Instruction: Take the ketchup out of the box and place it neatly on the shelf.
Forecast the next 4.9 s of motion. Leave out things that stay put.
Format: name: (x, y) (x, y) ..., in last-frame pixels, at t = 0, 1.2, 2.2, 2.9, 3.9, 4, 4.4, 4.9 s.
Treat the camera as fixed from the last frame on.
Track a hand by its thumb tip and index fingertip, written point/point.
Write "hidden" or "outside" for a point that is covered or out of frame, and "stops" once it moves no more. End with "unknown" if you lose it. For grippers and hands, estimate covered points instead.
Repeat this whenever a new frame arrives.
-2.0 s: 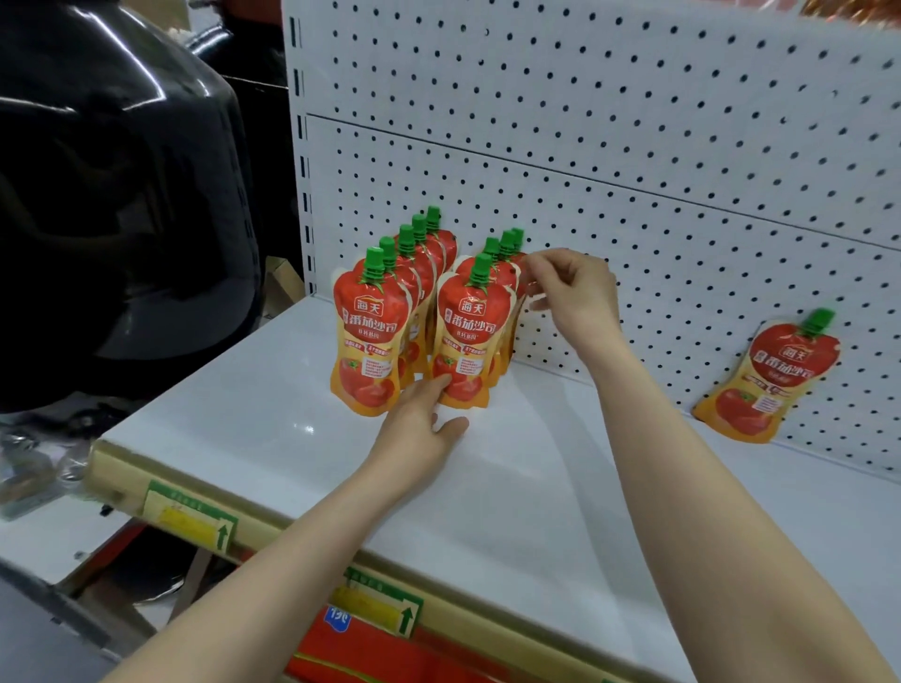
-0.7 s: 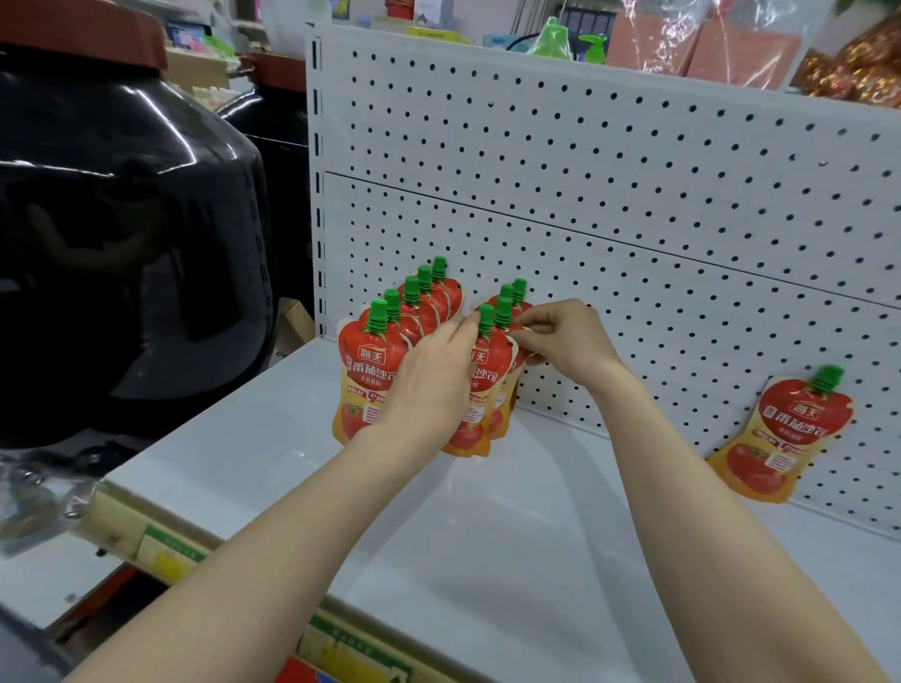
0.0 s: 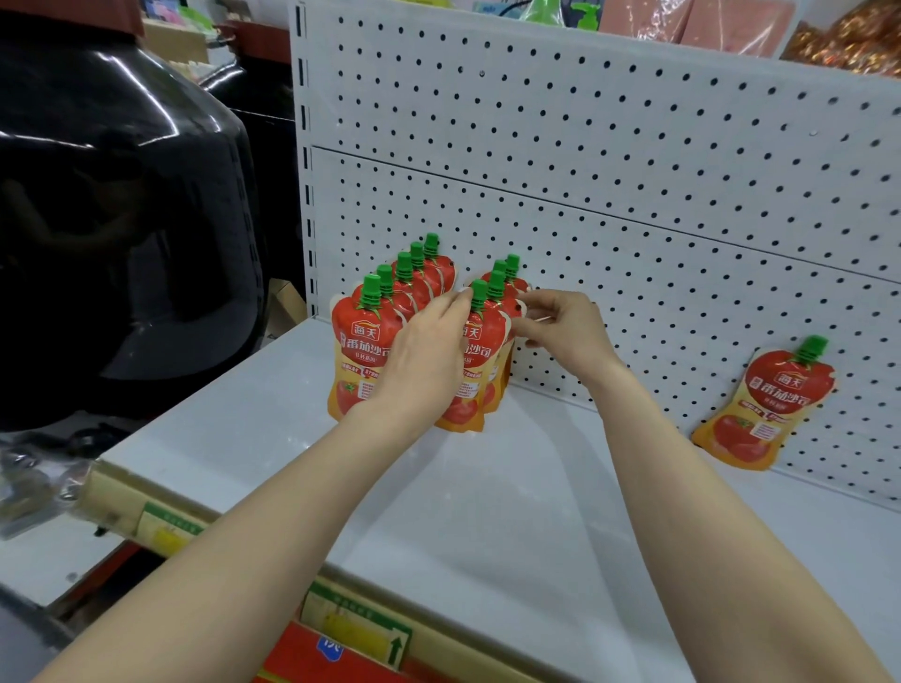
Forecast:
red ketchup pouch with green cap: (473, 359) (463, 366) (472, 367) (480, 353) (463, 362) (464, 362) (464, 363) (457, 380)
red ketchup pouch with green cap: (503, 342) (563, 429) (512, 359) (503, 348) (501, 329) stops
left hand: (460, 329)/(463, 274) (545, 483)/(544, 442) (461, 306)/(489, 268) (468, 361)/(465, 297) (460, 426)/(437, 373) (458, 428)/(437, 373) (460, 431)/(437, 373) (463, 496)/(475, 458)
right hand: (505, 319)/(510, 304) (568, 352)/(581, 353) (518, 320)/(517, 314) (520, 320)/(520, 311) (487, 325)/(490, 330) (484, 330)/(488, 333) (483, 332)/(488, 334) (592, 491)/(589, 461)

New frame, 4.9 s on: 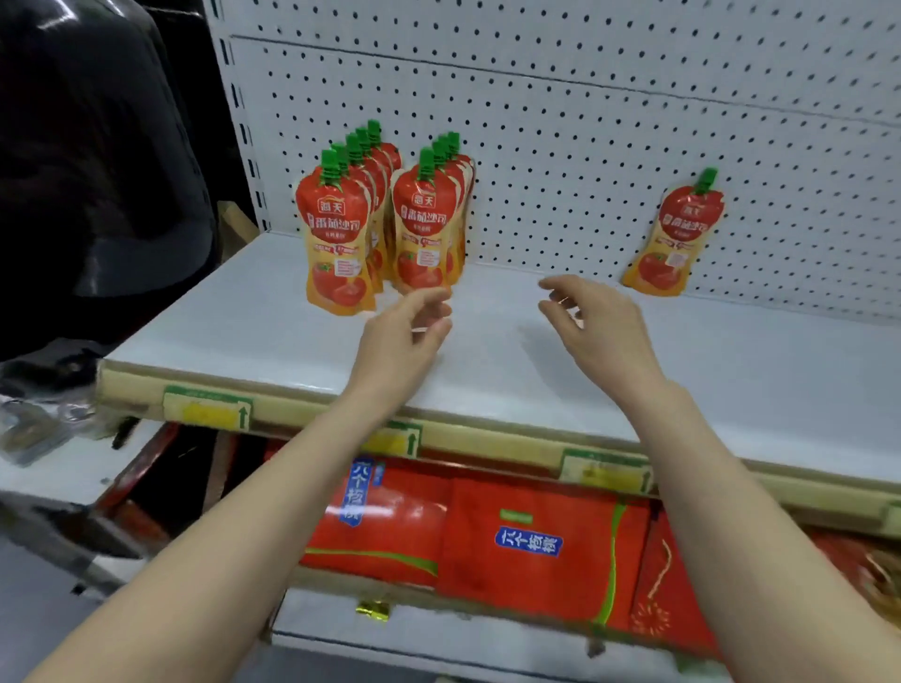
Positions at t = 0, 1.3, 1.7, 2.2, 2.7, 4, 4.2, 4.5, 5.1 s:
red ketchup pouch with green cap: hidden outside outside outside outside (421, 248) (417, 249) stops
red ketchup pouch with green cap: hidden outside outside outside (665, 640) (306, 263) (322, 263) (342, 270) (513, 271)
left hand: (445, 320)/(450, 292) outside outside outside (672, 659)/(668, 628) (311, 267)/(304, 250) (323, 266)/(316, 252) (345, 274)/(338, 260) (488, 313)/(472, 277)
right hand: (545, 302)/(540, 284) outside outside outside (800, 656)/(798, 680) (431, 225)/(434, 209) (432, 222)/(430, 207) (428, 219)/(430, 202) (529, 217)/(530, 215)

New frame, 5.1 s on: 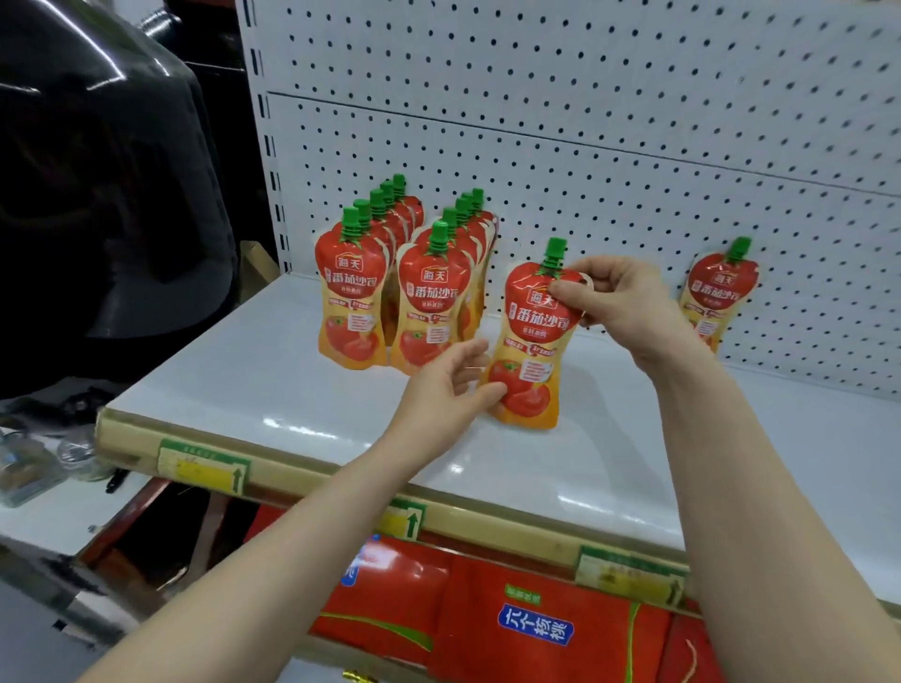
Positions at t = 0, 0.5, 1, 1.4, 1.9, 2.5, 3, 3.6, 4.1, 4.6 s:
red ketchup pouch with green cap: (532, 339) (538, 277) (531, 268) (536, 255) stops
left hand: (504, 384)/(489, 342) (533, 344)/(512, 306) (526, 341)/(502, 303) (529, 336)/(515, 305) (648, 498)/(672, 476) outside outside outside outside outside
right hand: (552, 286)/(553, 284) (555, 242)/(554, 242) (553, 238)/(544, 230) (575, 256)/(578, 228) (795, 561)/(782, 540) outside outside outside outside outside

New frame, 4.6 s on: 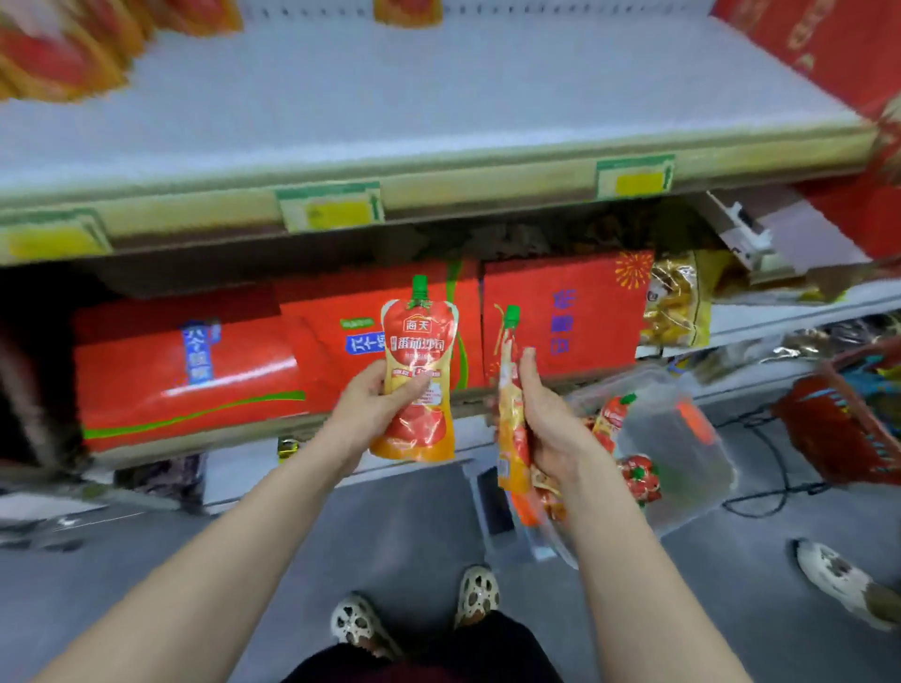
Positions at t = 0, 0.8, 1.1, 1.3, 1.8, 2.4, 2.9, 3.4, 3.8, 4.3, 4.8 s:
red ketchup pouch with green cap: (512, 406) outside outside outside outside outside outside outside outside hidden hidden
red ketchup pouch with green cap: (417, 376) outside outside outside outside outside outside outside outside outside outside
left hand: (429, 380)/(425, 368) outside outside outside outside outside (175, 54)/(148, 10) (187, 45)/outside (177, 41)/outside (220, 95)/(222, 53) (508, 418)/(525, 402)
right hand: (516, 351)/(493, 393) outside outside outside outside outside outside outside outside (397, 92)/(389, 81) (641, 492)/(636, 478)

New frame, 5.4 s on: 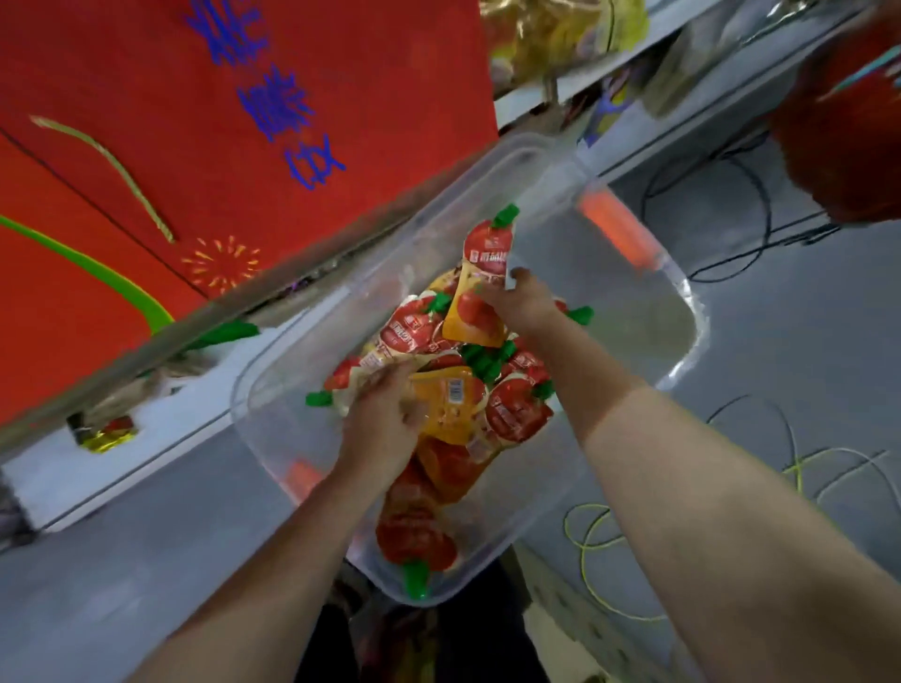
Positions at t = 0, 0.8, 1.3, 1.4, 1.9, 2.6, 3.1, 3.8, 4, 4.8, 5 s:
red ketchup pouch with green cap: (481, 282) (372, 396) (243, 453) (236, 457) outside hidden hidden hidden hidden hidden hidden
red ketchup pouch with green cap: (434, 399) (455, 400) (424, 403) (427, 395) (160, 527) hidden hidden hidden hidden hidden hidden
left hand: (420, 402)/(419, 361) (375, 367)/(368, 359) (215, 429)/(214, 413) (203, 431)/(203, 414) outside unknown
right hand: (478, 287)/(500, 285) (466, 400)/(459, 373) (389, 401)/(385, 358) (394, 379)/(387, 368) outside/(5, 469) unknown

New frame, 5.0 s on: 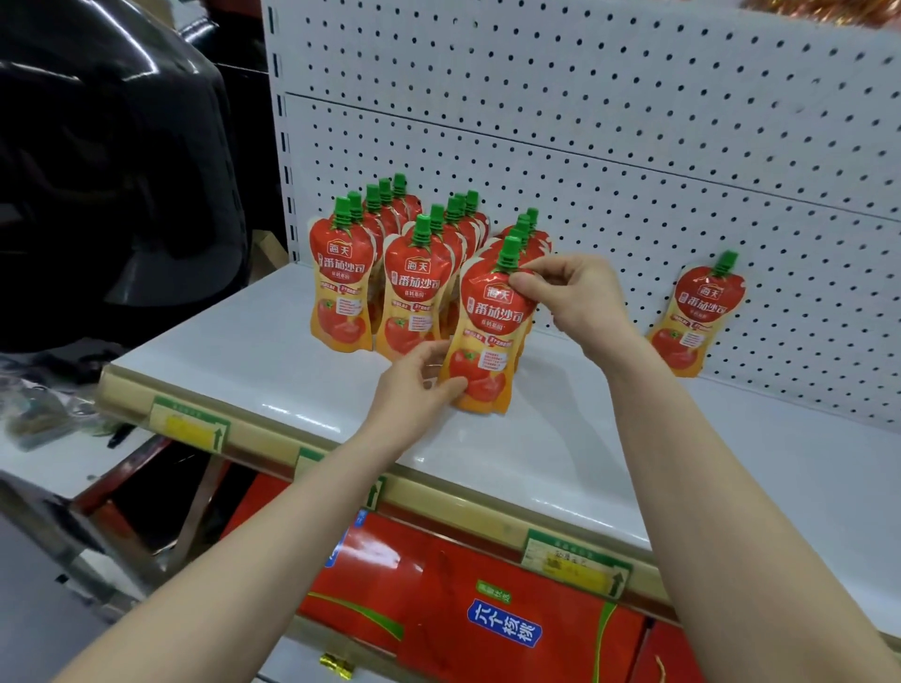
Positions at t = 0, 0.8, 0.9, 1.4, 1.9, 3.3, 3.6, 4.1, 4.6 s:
red ketchup pouch with green cap: (491, 332) (493, 318) (492, 306) stops
left hand: (468, 374)/(457, 341) (474, 388)/(459, 343) (475, 386)/(467, 344) (577, 598)/(595, 577) outside outside outside outside outside
right hand: (513, 275)/(514, 276) (527, 271)/(521, 264) (553, 280)/(545, 267) outside/(769, 680) outside outside outside outside outside

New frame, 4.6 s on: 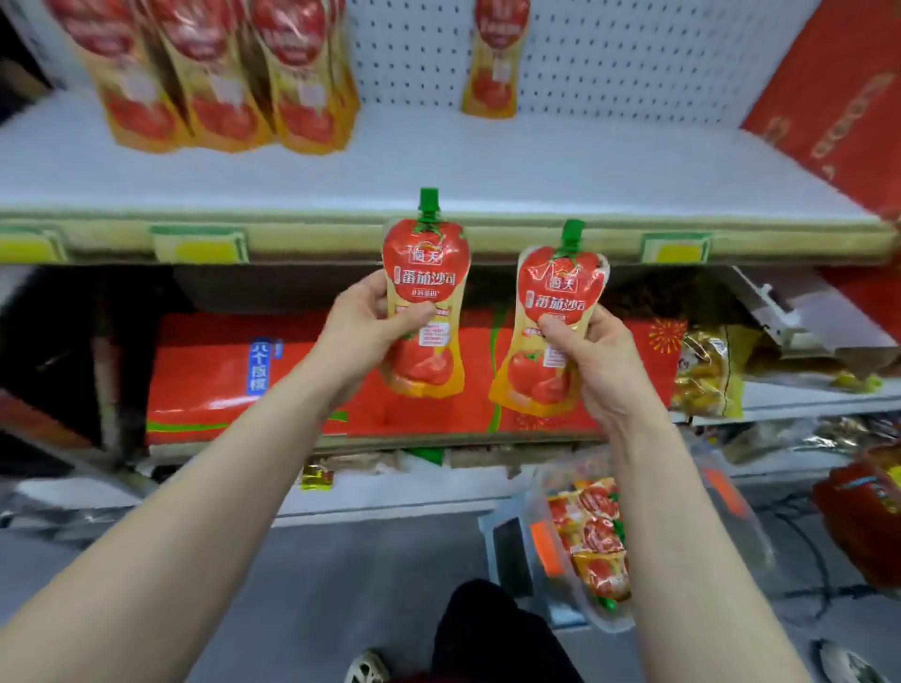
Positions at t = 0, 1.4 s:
red ketchup pouch with green cap: (424, 301) (323, 82)
red ketchup pouch with green cap: (550, 325) (390, 43)
left hand: (434, 315)/(432, 288) (331, 91)/(311, 67)
right hand: (540, 325)/(542, 310) (388, 27)/(398, 17)

